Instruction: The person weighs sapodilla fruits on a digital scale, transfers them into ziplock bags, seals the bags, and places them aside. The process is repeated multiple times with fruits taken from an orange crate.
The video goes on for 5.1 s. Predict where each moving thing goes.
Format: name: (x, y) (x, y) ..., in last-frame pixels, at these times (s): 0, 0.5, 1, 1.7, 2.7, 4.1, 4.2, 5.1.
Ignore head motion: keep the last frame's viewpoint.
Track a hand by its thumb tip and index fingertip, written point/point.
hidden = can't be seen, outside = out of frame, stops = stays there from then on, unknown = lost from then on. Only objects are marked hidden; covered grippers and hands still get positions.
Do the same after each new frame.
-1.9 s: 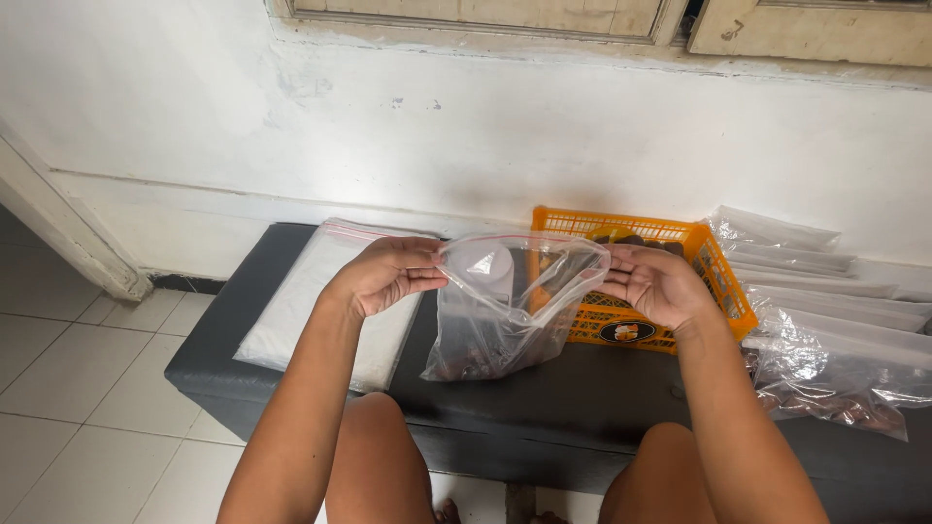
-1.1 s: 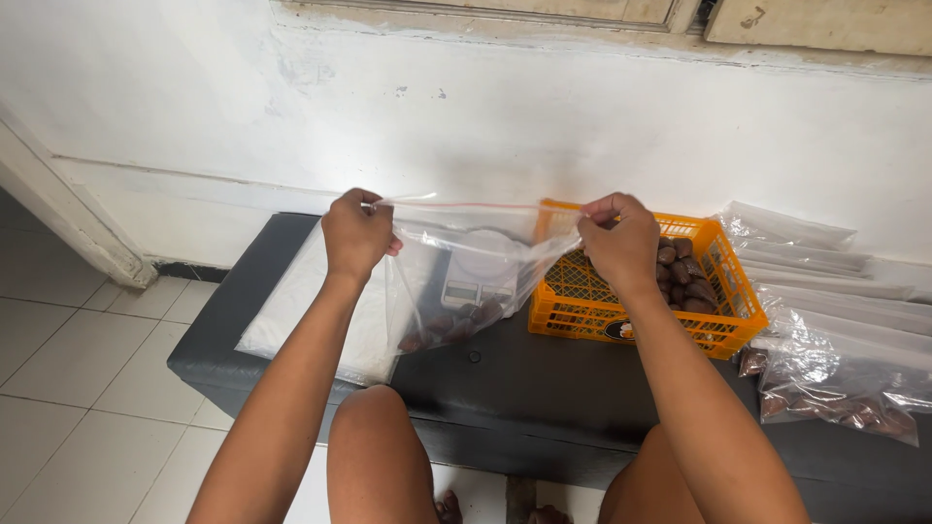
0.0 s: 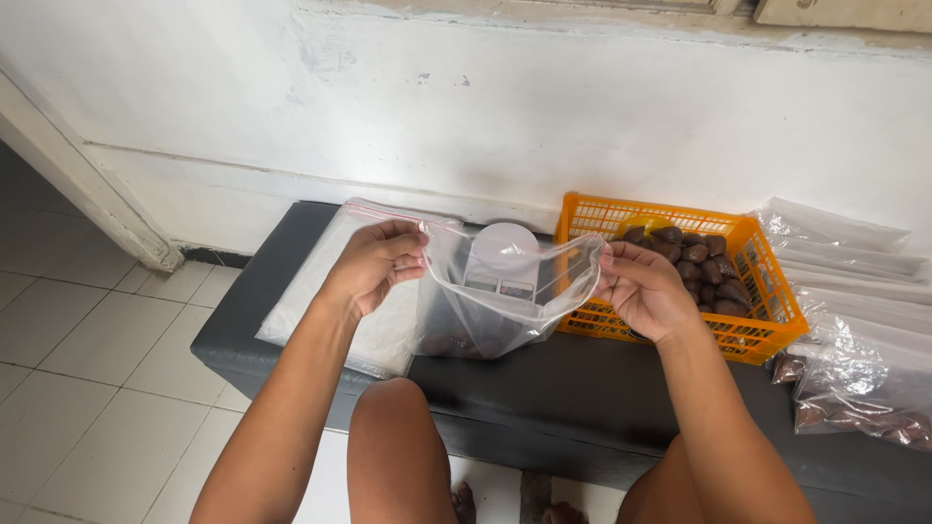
clear ziplock bag of sapodillas: (495, 295) (504, 282) (497, 261) (490, 284) (488, 277) (379, 186) (367, 192) (418, 358)
left hand: (427, 243)/(420, 234) (409, 219)/(412, 207) (407, 189)/(415, 198) (407, 226)/(401, 227) (386, 212)/(387, 218) (256, 117)/(261, 118) (239, 170)/(255, 167) (396, 326)/(385, 319)
right hand: (600, 262)/(597, 255) (651, 215)/(641, 203) (654, 199)/(625, 202) (639, 214)/(613, 222) (620, 198)/(615, 203) (505, 116)/(505, 108) (502, 140)/(510, 134) (420, 314)/(423, 301)

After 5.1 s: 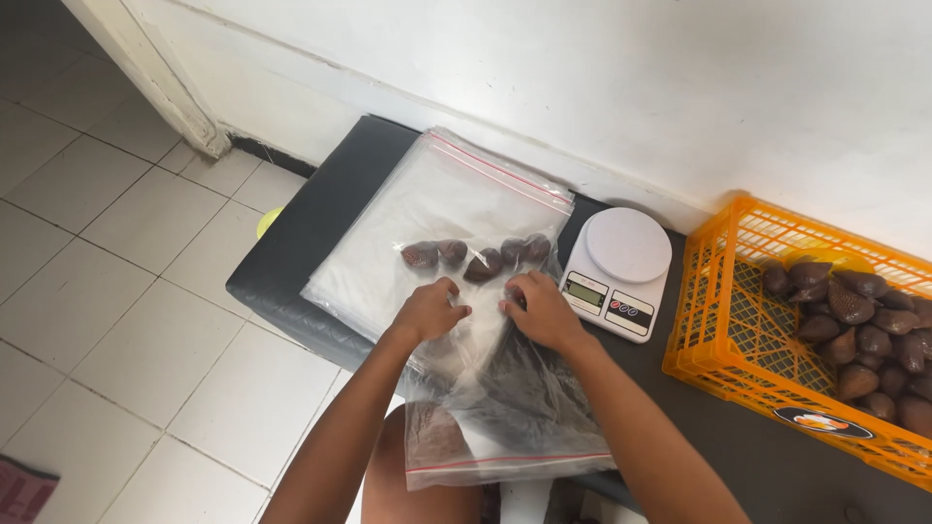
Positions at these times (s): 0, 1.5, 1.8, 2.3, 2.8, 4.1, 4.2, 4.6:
clear ziplock bag of sapodillas: (488, 357) (496, 370) (504, 374) (506, 354) (504, 362) stops
left hand: (469, 312)/(454, 296) (406, 473)/(443, 455) (411, 484)/(443, 476) (411, 455)/(417, 460) (395, 460)/(404, 462) (464, 483)/(486, 482) (469, 484)/(490, 479) (455, 482)/(469, 477)
right hand: (502, 304)/(507, 288) (609, 469)/(587, 453) (634, 464)/(614, 453) (636, 426)/(639, 409) (630, 443)/(625, 420) (602, 478)/(596, 457) (567, 491)/(559, 467) (583, 468)/(554, 464)

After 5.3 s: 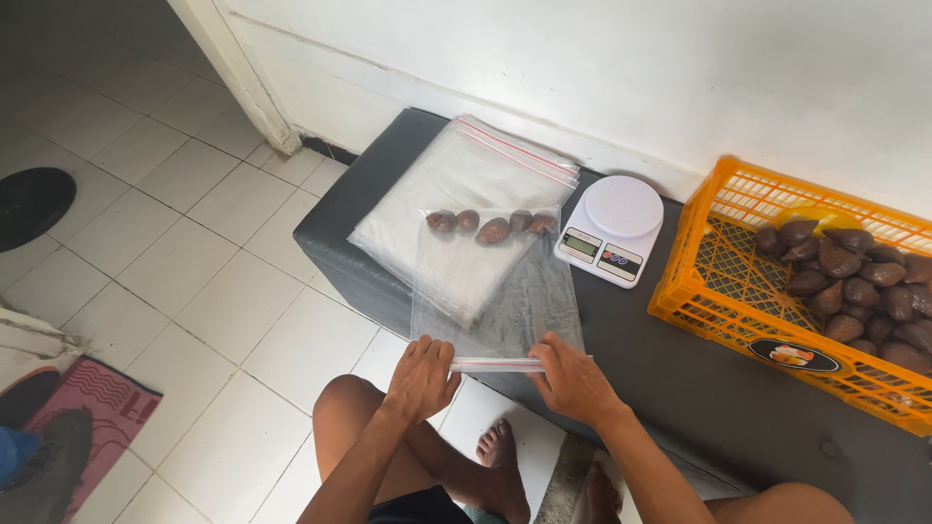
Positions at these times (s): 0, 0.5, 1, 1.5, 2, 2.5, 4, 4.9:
clear ziplock bag of sapodillas: (495, 288) (498, 284) (495, 282) (490, 278) (485, 280) (487, 274) stops
left hand: (458, 372)/(446, 366) (456, 362)/(462, 349) (442, 363)/(434, 349) (483, 349)/(484, 322) (480, 352)/(481, 331) (475, 350)/(476, 342) (503, 338)/(507, 324) (493, 329)/(491, 320)
right hand: (532, 368)/(533, 358) (557, 352)/(533, 350) (546, 354)/(535, 353) (539, 338)/(534, 336) (535, 347)/(539, 337) (565, 332)/(545, 330) (529, 330)/(517, 326) (520, 320)/(512, 317)

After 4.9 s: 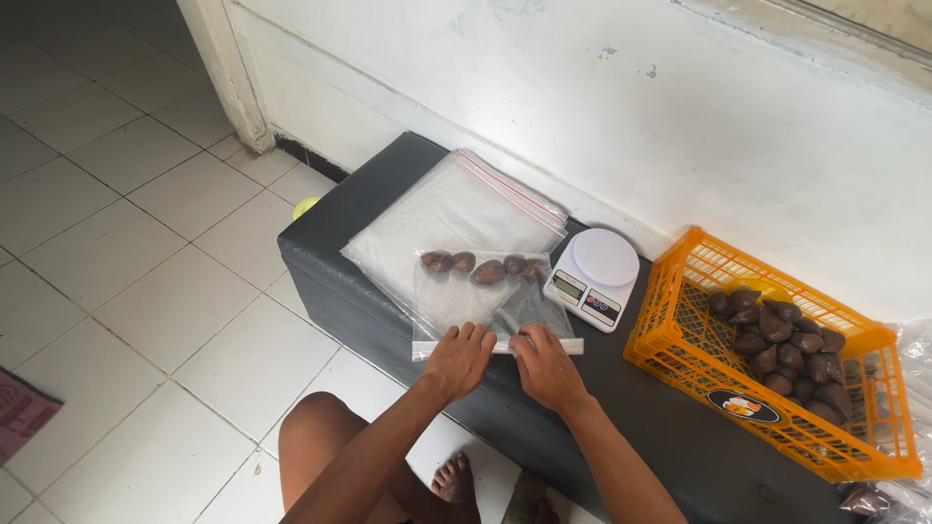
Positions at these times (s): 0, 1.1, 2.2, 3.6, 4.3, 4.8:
clear ziplock bag of sapodillas: (488, 298) (486, 289) (484, 288) (473, 288) (479, 259) (601, 376)
left hand: (487, 357)/(484, 348) (471, 335)/(467, 325) (470, 327)/(473, 316) (429, 297)/(435, 291) (477, 271)/(481, 243) (578, 362)/(596, 327)
right hand: (518, 351)/(511, 347) (516, 334)/(507, 337) (498, 313)/(498, 311) (487, 322)/(487, 320) (496, 273)/(491, 257) (656, 384)/(645, 368)

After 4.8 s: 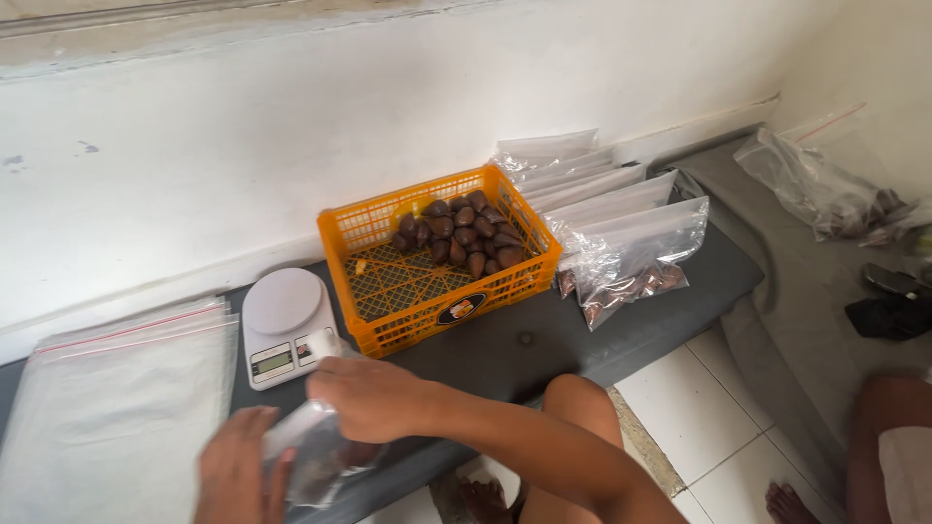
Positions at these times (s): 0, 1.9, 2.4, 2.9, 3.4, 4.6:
clear ziplock bag of sapodillas: (317, 440) (536, 152) (548, 148) stops
left hand: (288, 452)/(271, 410) (408, 371)/(418, 385) (400, 374)/(404, 372) (386, 401)/(381, 384) unknown
right hand: (349, 406)/(329, 406) (546, 145)/(560, 125) (554, 278)/(550, 274) (637, 304)/(671, 287) (583, 211)/(618, 190) (399, 314)/(400, 288)

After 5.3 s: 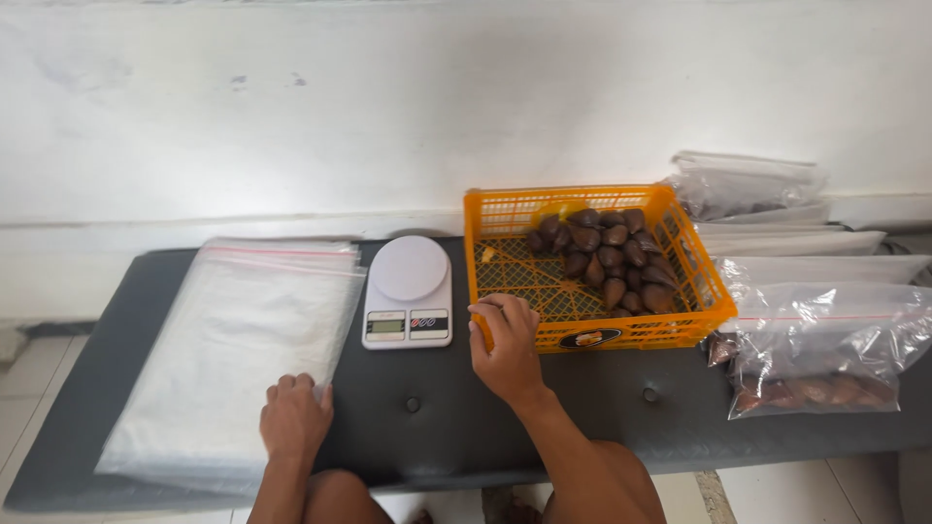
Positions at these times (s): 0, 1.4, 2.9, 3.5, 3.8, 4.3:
brown sapodilla fruit: hidden (555, 223) (390, 244) stops
brown sapodilla fruit: hidden hidden (611, 253) (615, 249) (502, 231) (429, 251)
left hand: (327, 387)/(310, 386) (395, 297)/(387, 278) (383, 299)/(374, 285) stops
right hand: (474, 320)/(469, 309) (547, 223)/(550, 205) (603, 254)/(615, 235) (606, 251)/(625, 247) (503, 244)/(508, 223) (437, 261)/(435, 250)

